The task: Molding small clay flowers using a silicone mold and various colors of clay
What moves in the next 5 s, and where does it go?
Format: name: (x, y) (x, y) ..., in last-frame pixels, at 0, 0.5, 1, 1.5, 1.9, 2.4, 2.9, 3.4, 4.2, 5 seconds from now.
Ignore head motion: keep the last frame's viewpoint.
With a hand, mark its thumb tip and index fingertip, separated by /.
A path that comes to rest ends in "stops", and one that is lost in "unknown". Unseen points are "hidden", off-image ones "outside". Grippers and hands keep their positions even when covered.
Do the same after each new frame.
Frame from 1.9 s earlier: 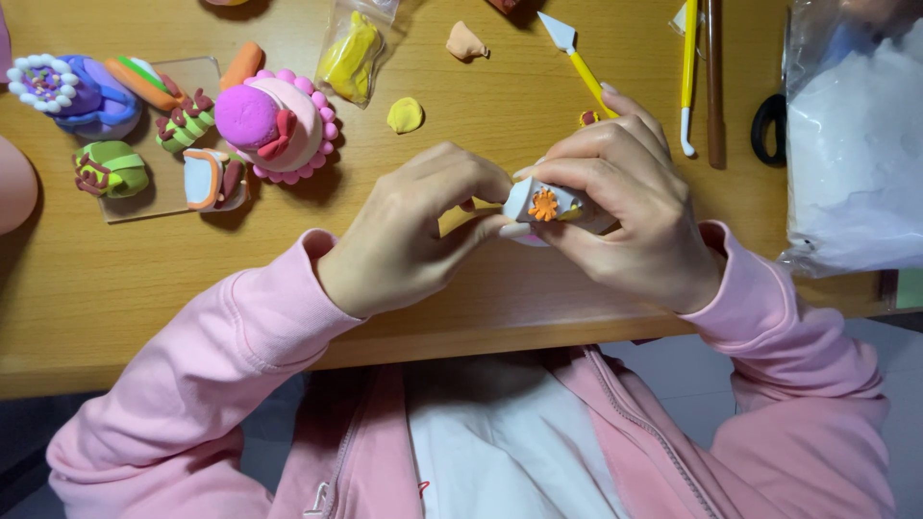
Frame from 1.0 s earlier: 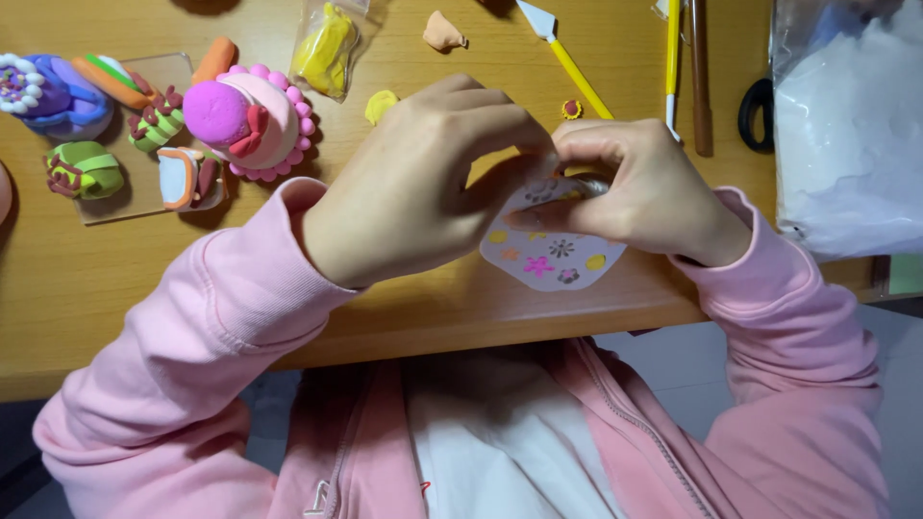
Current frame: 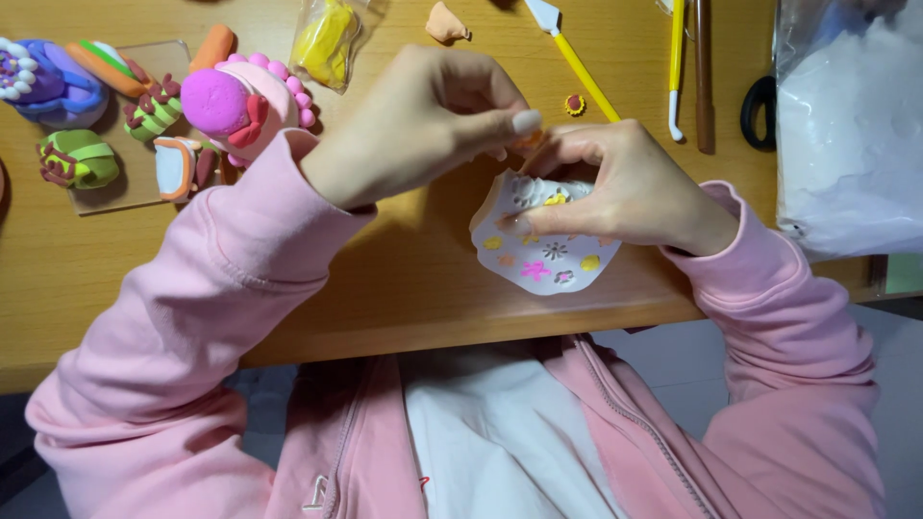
white silicone flower mold: (545, 236) (531, 217) (534, 214) (534, 214) (534, 214) (534, 214) (534, 214) (534, 214) (534, 214) (516, 201)
orange clay flower: (531, 138) (515, 116) (562, 98) (569, 88) (528, 100) (531, 88) (525, 88) (526, 76) stops
yellow clay flower: (557, 199) (543, 196) (529, 194) (529, 194) (529, 194) (529, 194) (529, 194) (529, 194) (529, 194) (515, 186)
yellow sculpting tool with white blade: (581, 72) (581, 72) (581, 72) (581, 72) (581, 72) (581, 72) (560, 31) (566, 61) (564, 45) (564, 45)
left hand: (537, 122)/(520, 135) (513, 100)/(505, 119) (559, 97)/(537, 50) (503, 64)/(524, 27) (428, 52)/(444, 12) (438, 79)/(455, 35) (443, 96)/(460, 60) (448, 124)/(469, 95) (464, 138)/(479, 124) (455, 143)/(492, 113)
right hand: (513, 231)/(521, 194) (514, 193)/(519, 129) (575, 86)/(564, 86) (580, 71)/(580, 77) (531, 86)/(539, 79) (547, 81)/(538, 49) (523, 80)/(518, 58) (574, 70)/(572, 34) (584, 142)/(597, 88) (510, 245)/(521, 172)

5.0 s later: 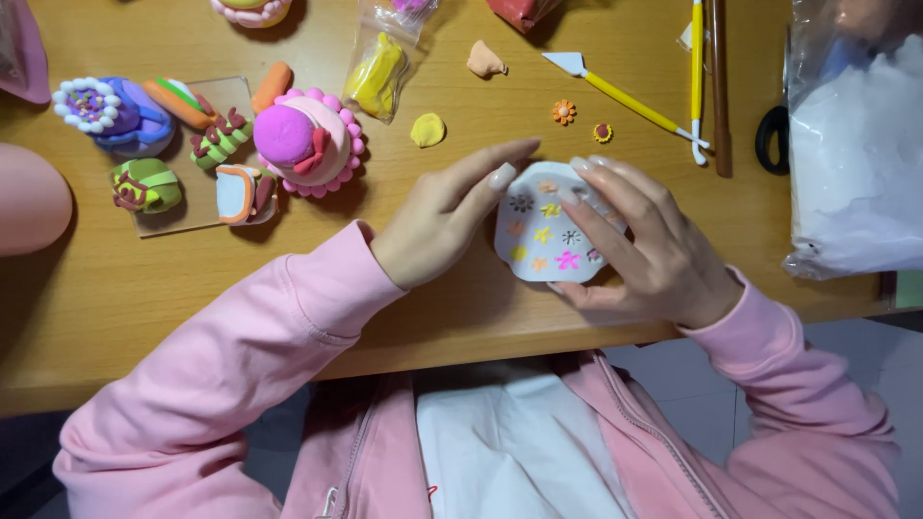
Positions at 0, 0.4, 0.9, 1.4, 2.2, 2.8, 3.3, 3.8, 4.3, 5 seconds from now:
white silicone flower mold: (551, 223) (550, 232) (550, 171) (564, 215) (556, 256) (549, 250) (553, 259) (568, 229) (570, 188) (556, 232)
peach clay flower: (547, 186) (526, 190) hidden hidden (562, 255) (550, 252) (550, 262) (585, 236) (530, 192) (542, 205)
yellow clay flower: (549, 209) (543, 221) hidden hidden (583, 265) (580, 262) (581, 273) (594, 246) (560, 198) (566, 215)
left hand: (504, 173)/(534, 144) (500, 220)/(519, 200) (515, 221)/(494, 199) (524, 237)/(506, 172) (538, 249)/(522, 227) (532, 230)/(527, 226) (531, 226)/(521, 232) (527, 219)/(525, 210) (515, 207)/(550, 181) (529, 236)/(554, 203)
right hand: (549, 266)/(567, 200) (556, 309)/(562, 179) (496, 212)/(567, 103) (508, 223)/(535, 170) (514, 258)/(531, 215) (515, 228)/(529, 199) (518, 240)/(537, 225) (513, 223)/(547, 176) (535, 234)/(555, 130) (550, 213)/(536, 173)

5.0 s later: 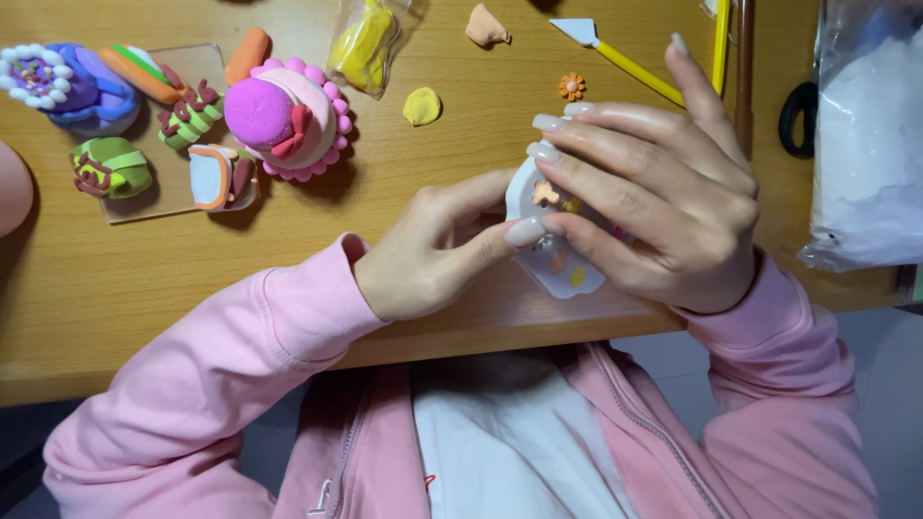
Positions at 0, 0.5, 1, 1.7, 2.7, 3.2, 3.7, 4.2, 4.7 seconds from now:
white silicone flower mold: (560, 223) (559, 230) (561, 224) (540, 232) (545, 232) (546, 220) (484, 252) (420, 210) (496, 143)
peach clay flower: (545, 193) (543, 192) (546, 183) (542, 193) (567, 175) (576, 136) (668, 149) (533, 143) hidden
yellow clay flower: (571, 205) (567, 209) (564, 212) hidden (548, 220) (542, 209) (476, 228) (392, 176) (460, 136)
left hand: (530, 232)/(559, 193) (527, 224)/(558, 207) (524, 221)/(557, 202) (522, 218)/(521, 236) (508, 200)/(492, 239) (506, 186)/(487, 227) (456, 175)/(417, 213) (380, 165)/(369, 129) (403, 116)/(416, 148)
right hand: (555, 209)/(539, 162) (558, 188)/(539, 170) (570, 172)/(547, 169) (545, 190)/(536, 176) (564, 169)/(558, 163) (566, 133)/(567, 133) (661, 138)/(664, 135) (542, 136)/(544, 131) (555, 121)/(557, 100)

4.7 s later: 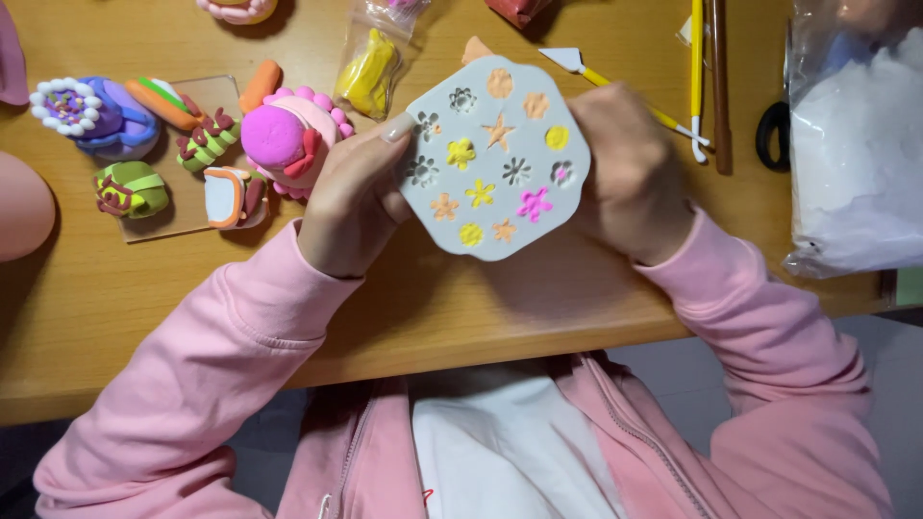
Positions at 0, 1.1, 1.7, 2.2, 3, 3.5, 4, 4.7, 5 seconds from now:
white silicone flower mold: (493, 159) (513, 223) (520, 214) (497, 351) (499, 344) (488, 269) stops
peach clay flower: hidden hidden (486, 165) (475, 173) (491, 149) (547, 112) (580, 108) hidden hidden
yellow clay flower: (460, 153) (529, 217) (520, 217) (506, 351) (505, 337) (485, 246) stops
left hand: (408, 135)/(420, 164) (484, 199)/(487, 206) (480, 193)/(481, 204) (517, 305)/(511, 317) (512, 293)/(508, 305) (487, 198)/(493, 180) (569, 119)/(577, 110) (584, 180)/(557, 216) (575, 140)/(542, 220)
right hand: (547, 138)/(548, 120) (532, 197)/(525, 186) (586, 132)/(579, 125) (487, 179)/(479, 163) (487, 152)/(489, 147) (534, 127)/(531, 97) (564, 111)/(565, 99) (548, 221)/(576, 181) (603, 162)/(607, 173)

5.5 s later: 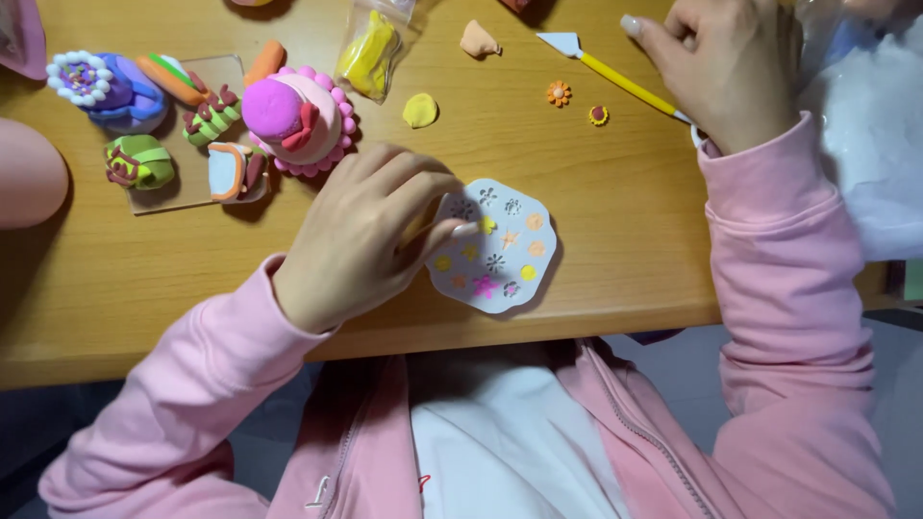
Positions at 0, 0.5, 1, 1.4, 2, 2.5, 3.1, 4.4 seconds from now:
white silicone flower mold: (490, 247) (490, 247) (490, 247) (485, 262) (528, 204) (531, 220) (536, 196) (556, 226)
yellow clay flower: (487, 225) (487, 225) (487, 225) (488, 249) (504, 220) (511, 253) (541, 244) (566, 265)
left hand: (467, 220)/(453, 194) (420, 241)/(428, 202) (426, 242)/(432, 202) (440, 247)/(439, 214) (456, 256)/(430, 181) (484, 274)/(457, 198) (514, 287)/(417, 198) (560, 275)/(559, 264)
right hand: (627, 20)/(679, 60) (544, 207)/(534, 174) (519, 234)/(513, 179) (534, 233)/(513, 204) (526, 298)/(619, 135) (529, 299)/(609, 127) (516, 305)/(562, 171) (548, 286)/(557, 213)

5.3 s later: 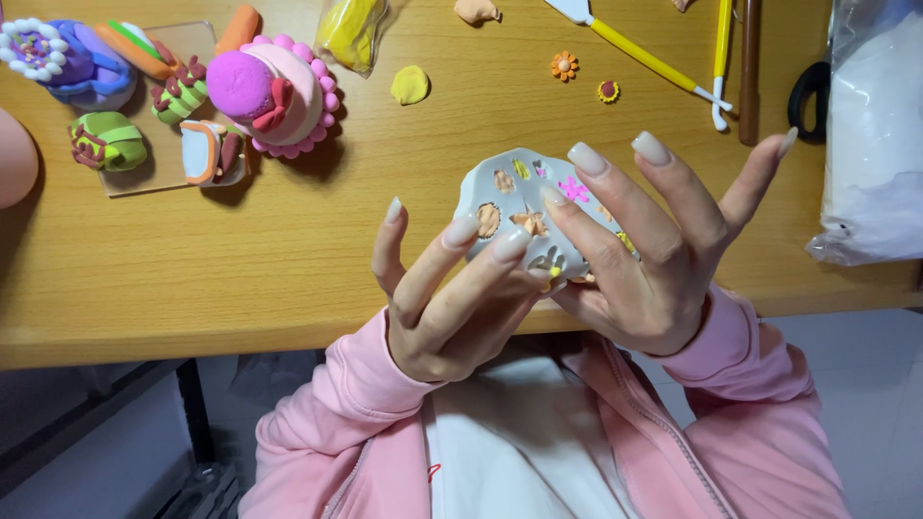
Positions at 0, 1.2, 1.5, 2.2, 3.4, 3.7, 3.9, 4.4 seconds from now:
white silicone flower mold: (542, 216) (532, 223) (534, 223) (526, 229) (501, 186) stops
yellow clay flower: (555, 270) (549, 285) (547, 289) (524, 299) (539, 268) (539, 271) (538, 272) (545, 263)
left hand: (531, 280)/(538, 275) (540, 280)/(548, 272) (533, 285)/(540, 275) (511, 299)/(504, 274) (535, 291)/(497, 229) (530, 290)/(495, 220) (528, 289)/(494, 216) (532, 282)/(497, 207)
right hand: (534, 293)/(549, 202) (524, 290)/(545, 207) (523, 293)/(542, 207) (514, 308)/(542, 215) (560, 268)/(555, 254) (564, 270)/(549, 252) (567, 273)/(543, 248) (571, 249)/(554, 241)

